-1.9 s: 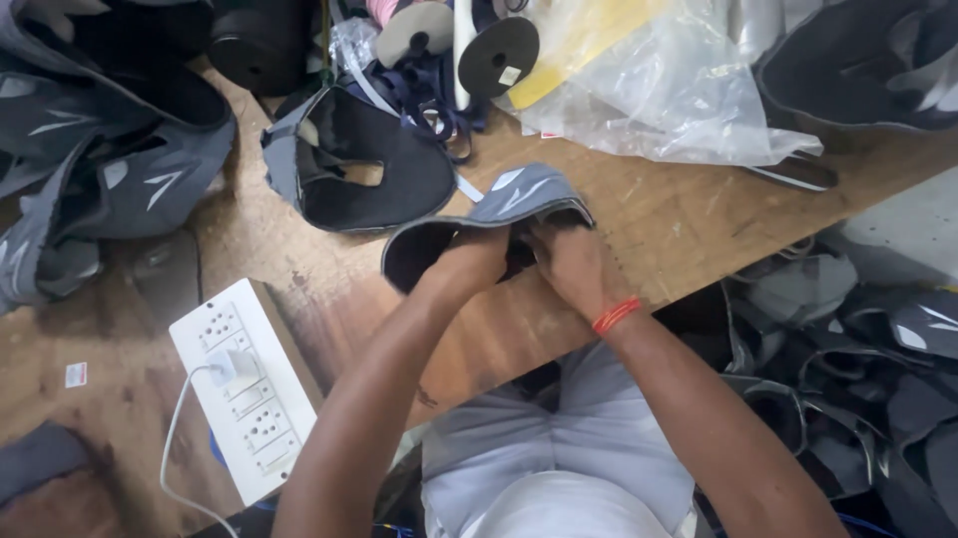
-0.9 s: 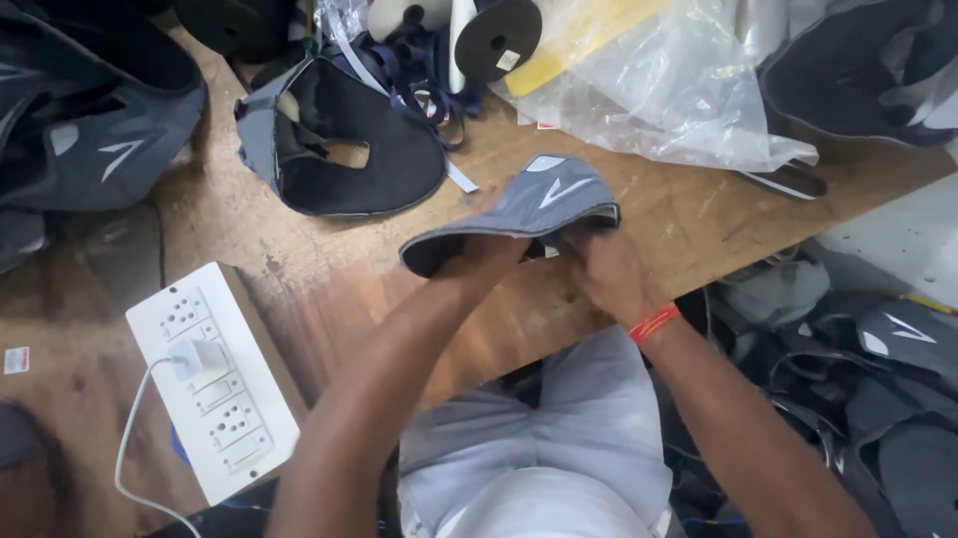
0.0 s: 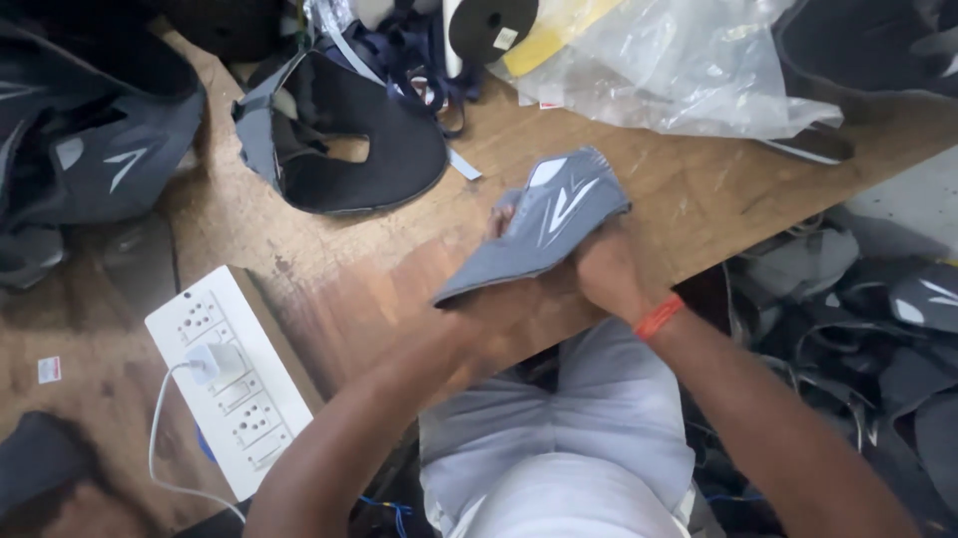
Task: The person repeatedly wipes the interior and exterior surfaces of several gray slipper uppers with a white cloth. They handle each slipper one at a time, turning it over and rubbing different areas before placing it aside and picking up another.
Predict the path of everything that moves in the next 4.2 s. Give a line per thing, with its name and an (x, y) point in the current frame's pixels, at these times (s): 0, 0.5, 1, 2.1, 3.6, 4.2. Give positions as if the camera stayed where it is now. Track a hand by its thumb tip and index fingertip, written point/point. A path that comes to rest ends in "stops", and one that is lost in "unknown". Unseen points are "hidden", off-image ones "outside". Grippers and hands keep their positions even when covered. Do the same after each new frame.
gray slipper upper with white logo: (542, 227) (523, 231) (476, 215) (587, 199) (611, 199) (615, 202)
left hand: (549, 244)/(542, 186) (579, 316)/(556, 279) (537, 254)/(526, 208) (530, 230)/(525, 213) (572, 269)/(563, 218) (587, 294)/(580, 234)
right hand: (551, 259)/(540, 229) (527, 260)/(509, 233) (542, 196)/(522, 175) (537, 229)/(542, 191) (594, 230)/(571, 196) (598, 244)/(578, 226)

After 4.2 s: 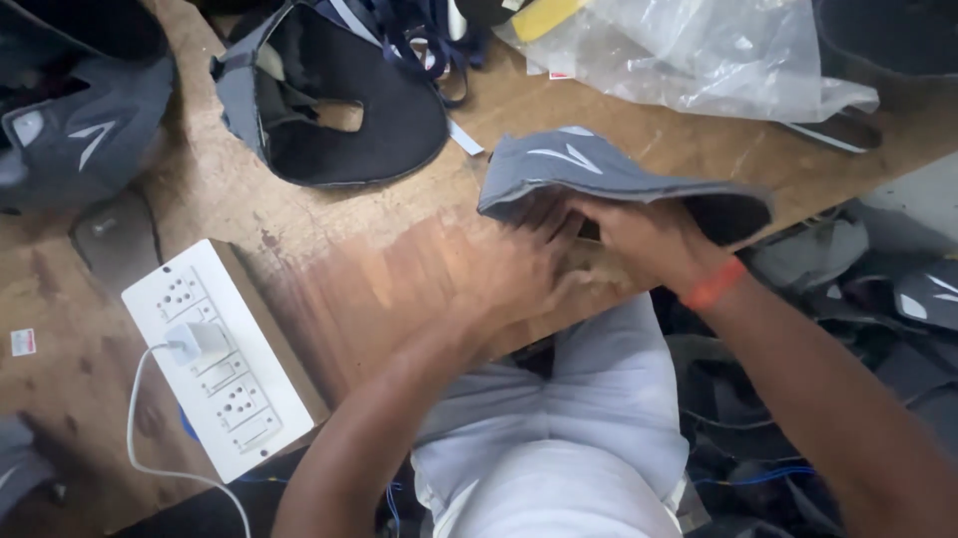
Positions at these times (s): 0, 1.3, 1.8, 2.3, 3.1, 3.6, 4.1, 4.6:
gray slipper upper with white logo: (614, 182) (707, 229) hidden hidden hidden hidden hidden hidden
gray slipper upper with white logo: outside outside outside outside (538, 109) (591, 334) (547, 215) (513, 186)
left hand: (580, 280)/(575, 216) (613, 240)/(637, 186) (396, 8)/outside outside (515, 250)/(496, 213) (574, 248)/(531, 136) (431, 158)/(424, 118) (558, 229)/(530, 164)
right hand: (593, 227)/(573, 207) (476, 341)/(452, 311) (509, 280)/(504, 245) (497, 277)/(496, 244) (562, 197)/(578, 134) (671, 279)/(640, 221) (639, 209)/(623, 155) (566, 259)/(577, 251)

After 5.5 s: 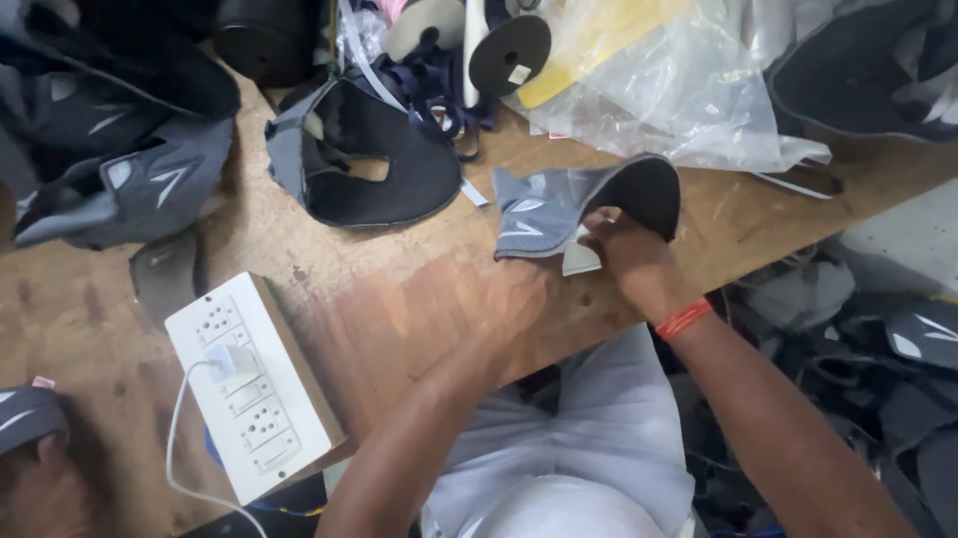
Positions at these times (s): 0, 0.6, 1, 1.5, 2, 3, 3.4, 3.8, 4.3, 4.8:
gray slipper upper with white logo: (584, 206) (583, 173) (582, 194) (596, 225) (597, 235) (567, 238) (560, 241) (580, 223) (584, 198) (587, 251)
left hand: (558, 255)/(542, 231) (586, 268)/(572, 227) (584, 281)/(573, 252) (566, 277)/(560, 244) (578, 296)/(575, 264) (537, 291)/(550, 273) (543, 260)/(542, 213) (570, 231)/(562, 223) (563, 231)/(562, 222) (557, 302)/(563, 284)
right hand: (583, 240)/(589, 227) (562, 236)/(570, 226) (578, 258)/(581, 246) (586, 253)/(574, 229) (583, 266)/(572, 252) (576, 286)/(574, 244) (581, 280)/(573, 254) (585, 266)/(577, 234) (586, 261)/(581, 245) (598, 283)/(569, 240)

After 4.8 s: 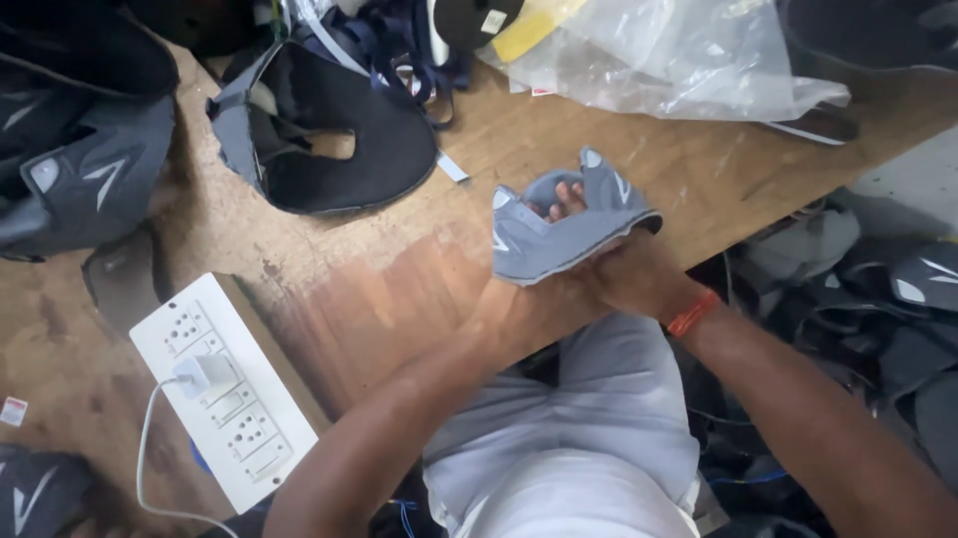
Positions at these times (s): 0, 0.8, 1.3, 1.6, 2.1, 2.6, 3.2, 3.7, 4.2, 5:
gray slipper upper with white logo: (572, 224) (579, 191) (513, 188) (497, 197) (531, 219) (528, 218) (513, 212) (517, 235) (518, 217) (499, 240)
left hand: (543, 281)/(548, 260) (536, 236)/(541, 226) (517, 213)/(524, 200) (520, 213)/(522, 193) (546, 235)/(555, 192) (553, 215)/(561, 193) (540, 220)/(543, 192) (514, 252)/(516, 213) (520, 262)/(513, 214) (543, 295)/(558, 253)
right hand: (584, 260)/(551, 216) (590, 255)/(586, 212) (556, 233)/(554, 203) (547, 222)/(549, 218) (573, 235)/(564, 222) (568, 229)/(568, 216) (577, 268)/(562, 237) (544, 309)/(547, 250) (558, 270)/(550, 246) (553, 231)/(538, 190)

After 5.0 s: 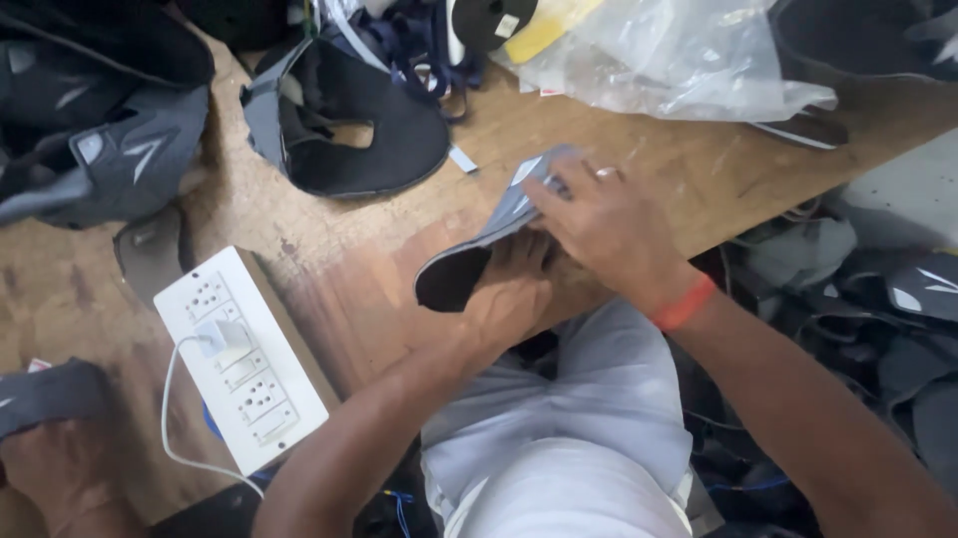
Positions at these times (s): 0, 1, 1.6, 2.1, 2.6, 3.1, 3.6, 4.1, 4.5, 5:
gray slipper upper with white logo: (501, 227) (591, 212) (578, 207) (586, 187) (582, 187) (585, 191) (612, 198) (614, 188) (604, 186) (615, 195)
left hand: (543, 285)/(558, 245) (547, 253)/(535, 212) (523, 231)/(515, 185) (532, 198)/(517, 205) (522, 219)/(516, 210) (521, 236)/(516, 230) (545, 249)/(547, 207) (538, 228)/(538, 214) (522, 246)/(535, 215) (547, 272)/(536, 257)
right hand: (551, 213)/(537, 173) (564, 221)/(549, 196) (560, 229)/(536, 197) (526, 218)/(538, 198) (527, 223)/(535, 182) (559, 214)/(543, 182) (595, 201)/(580, 182) (585, 219)/(580, 179) (576, 197)/(573, 167) (609, 202)/(596, 172)

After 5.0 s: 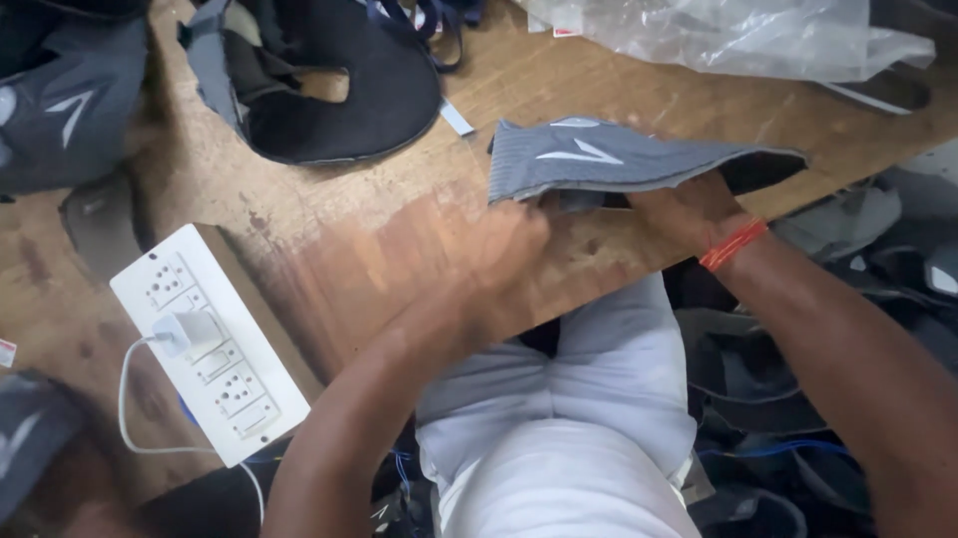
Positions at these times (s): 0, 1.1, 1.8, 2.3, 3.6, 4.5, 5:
gray slipper upper with white logo: (629, 161) (615, 177) (613, 161) (613, 174) (519, 204) (605, 193) (667, 229)
left hand: (547, 247)/(536, 229) (544, 247)/(549, 209) (566, 271)/(561, 212) (559, 291)/(557, 226) (471, 285)/(483, 258) (630, 297)/(603, 232) (660, 307)/(635, 296)
right hand: (621, 169)/(608, 134) (604, 196)/(588, 152) (597, 176)/(574, 143) (568, 214)/(547, 174) (520, 239)/(522, 175) (673, 205)/(644, 203) (768, 215)/(704, 167)

